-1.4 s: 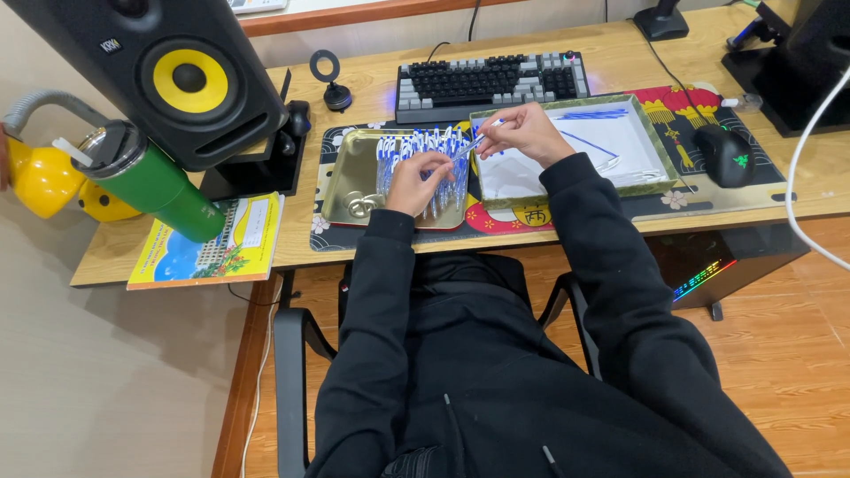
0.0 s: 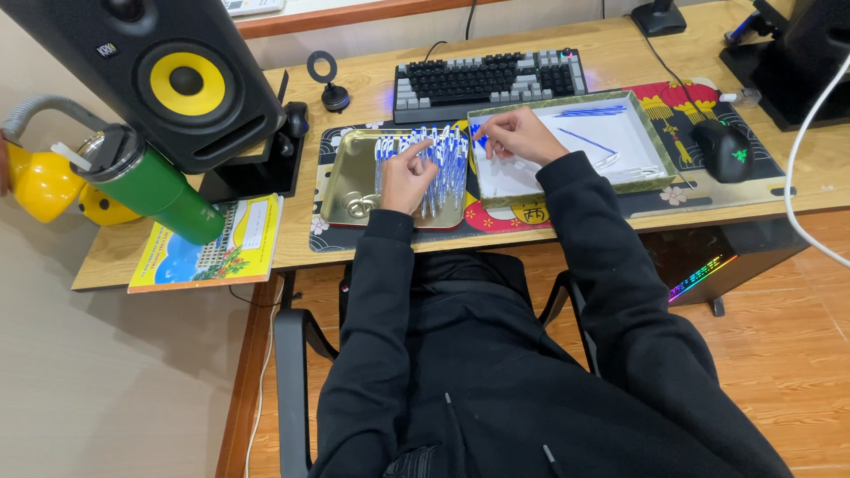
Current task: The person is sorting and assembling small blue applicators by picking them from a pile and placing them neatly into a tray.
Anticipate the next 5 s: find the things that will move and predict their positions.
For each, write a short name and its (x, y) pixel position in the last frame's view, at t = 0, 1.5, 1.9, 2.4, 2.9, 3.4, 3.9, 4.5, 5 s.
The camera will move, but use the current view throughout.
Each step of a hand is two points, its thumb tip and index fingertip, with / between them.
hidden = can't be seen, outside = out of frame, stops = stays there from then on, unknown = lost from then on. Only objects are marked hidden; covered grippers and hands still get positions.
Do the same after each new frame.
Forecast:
thin blue ink refill: (586, 139) (585, 144) (583, 164) (584, 176) stops
right hand: (484, 130)/(475, 140) (600, 163)/(597, 151) (604, 178)/(603, 172) (607, 176)/(606, 176) (606, 175)/(603, 176) (604, 172)/(600, 175) (601, 168)/(596, 171) (599, 162)/(597, 176) (595, 161)/(595, 176)

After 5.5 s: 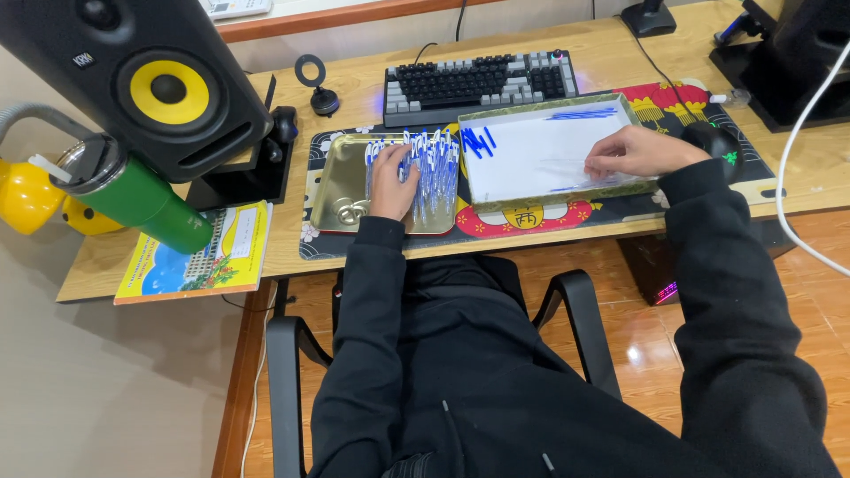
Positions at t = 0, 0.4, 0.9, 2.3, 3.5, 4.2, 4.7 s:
clear pen barrel with white clip: hidden (595, 163) (593, 158) (576, 150) (591, 142) (585, 143) (576, 110)
right hand: (586, 164)/(590, 179) (592, 155)/(588, 162) (595, 184)/(588, 178) (579, 179)/(593, 169) (598, 142)/(576, 124) (582, 160)/(572, 153) (585, 129)/(572, 130)

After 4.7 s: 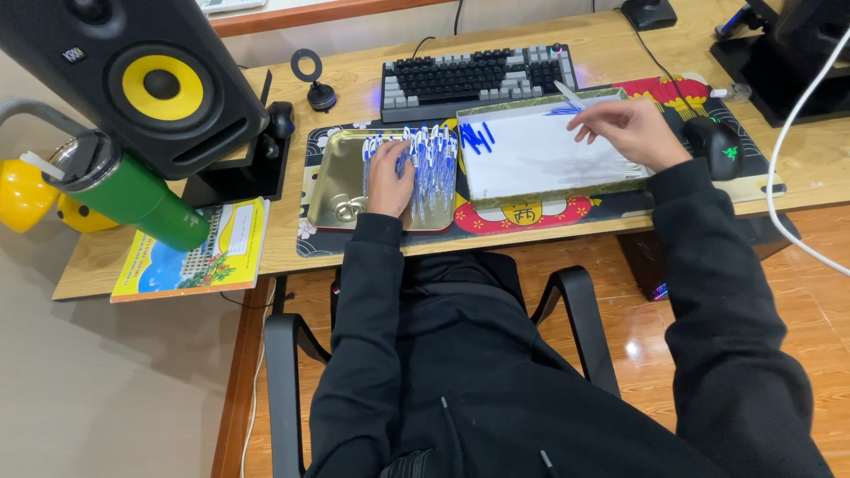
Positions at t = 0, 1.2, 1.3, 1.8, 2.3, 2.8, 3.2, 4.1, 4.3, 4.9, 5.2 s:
clear pen barrel with white clip: (576, 104) (456, 155) (437, 157) (430, 132) (430, 134) (431, 133) (430, 133) (428, 133) (429, 135) (430, 135) (442, 145)
thin blue ink refill: (573, 177) (573, 177) (573, 177) (573, 177) (501, 176) (522, 181) (538, 185) (491, 159) (492, 158) (494, 157) (496, 120)
left hand: (408, 160)/(411, 141) (440, 165)/(445, 152) (434, 160)/(439, 150) (413, 147)/(414, 136) (416, 147)/(416, 137) (414, 147)/(415, 138) (412, 147)/(417, 139) (413, 149)/(415, 138) (414, 148)/(414, 140) (413, 149)/(416, 140) (424, 156)/(427, 146)
right hand: (586, 123)/(573, 124) (470, 161)/(455, 148) (473, 155)/(457, 136) (511, 190)/(500, 191) (507, 200)/(507, 197) (546, 188)/(539, 186) (551, 202)/(548, 200) (499, 182)/(497, 177) (502, 184)/(507, 178) (499, 183)/(505, 180) (502, 151)/(500, 143)

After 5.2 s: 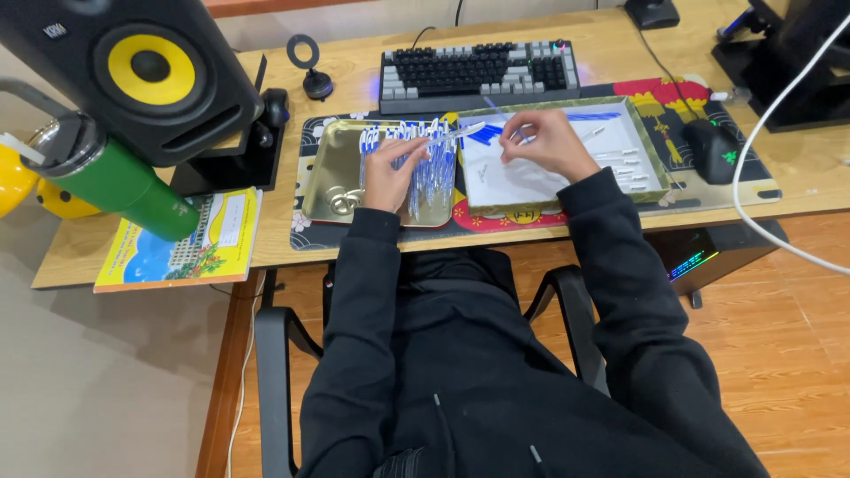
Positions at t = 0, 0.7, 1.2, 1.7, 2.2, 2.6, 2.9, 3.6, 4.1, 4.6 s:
thin blue ink refill: (499, 114) (510, 104) (508, 105) (513, 94) (552, 104) (541, 104) (542, 103) (467, 137) hidden hidden
left hand: (424, 149)/(428, 138) (429, 152)/(434, 141) (435, 155)/(440, 145) (436, 156)/(440, 147) (433, 153)/(439, 158) (434, 154)/(440, 157) (436, 155)/(440, 159) (438, 153)/(444, 147) stops
right hand: (505, 147)/(502, 138) (507, 136)/(505, 126) (504, 133)/(500, 127) (505, 129)/(499, 115) (543, 109)/(528, 107) (542, 103)/(525, 106) (541, 102)/(524, 105) (500, 136)/(496, 111) (483, 136)/(485, 123) (492, 131)/(492, 122)

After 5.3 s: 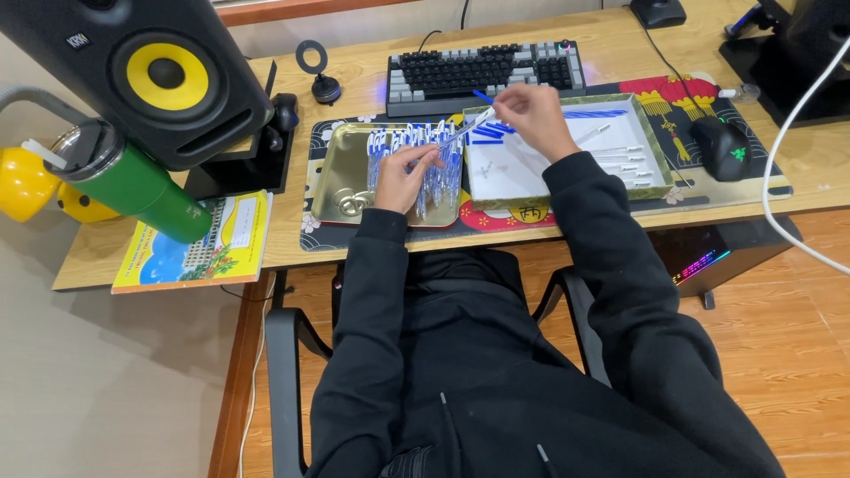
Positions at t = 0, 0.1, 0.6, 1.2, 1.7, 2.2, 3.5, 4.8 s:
blue pen plunger: (485, 97) (486, 98) (495, 96) (496, 95) (524, 89) (512, 93) (502, 117) (505, 101)
right hand: (492, 106)/(493, 102) (497, 95)/(492, 94) (500, 89)/(494, 92) (508, 80)/(502, 83) (526, 69)/(517, 56) (503, 89)/(501, 92) (501, 96)/(489, 122) (496, 100)/(488, 110)

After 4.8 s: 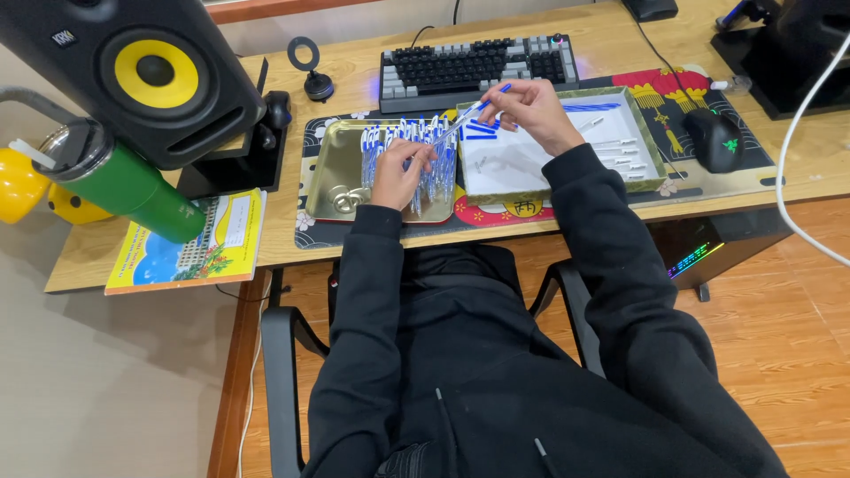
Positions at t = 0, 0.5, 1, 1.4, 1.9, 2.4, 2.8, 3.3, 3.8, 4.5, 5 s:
clear pen barrel with white clip: (452, 130) (451, 130) (449, 129) (452, 137) (452, 138) (451, 146) (451, 149) (451, 140) (454, 140) (460, 140) (415, 140)
blue pen plunger: (498, 94) (501, 88) (497, 93) (496, 99) (494, 108) (481, 127) (485, 122) (490, 117) (486, 116) (492, 110) (416, 113)
left hand: (428, 147)/(437, 163) (429, 149)/(435, 163) (427, 147)/(434, 162) (433, 151)/(438, 165) (434, 151)/(439, 156) (438, 154)/(441, 164) (438, 154)/(443, 157) (435, 151)/(437, 151) (435, 152)/(438, 155) (445, 159)/(445, 158) (420, 152)/(422, 131)
right hand: (489, 93)/(481, 104) (494, 89)/(484, 93) (491, 95)/(480, 98) (485, 102)/(473, 110) (499, 94)/(467, 115) (482, 125)/(469, 130) (471, 140)/(467, 127) (484, 104)/(468, 118) (472, 126)/(464, 120) (474, 137)/(468, 126) (479, 114)/(467, 119)

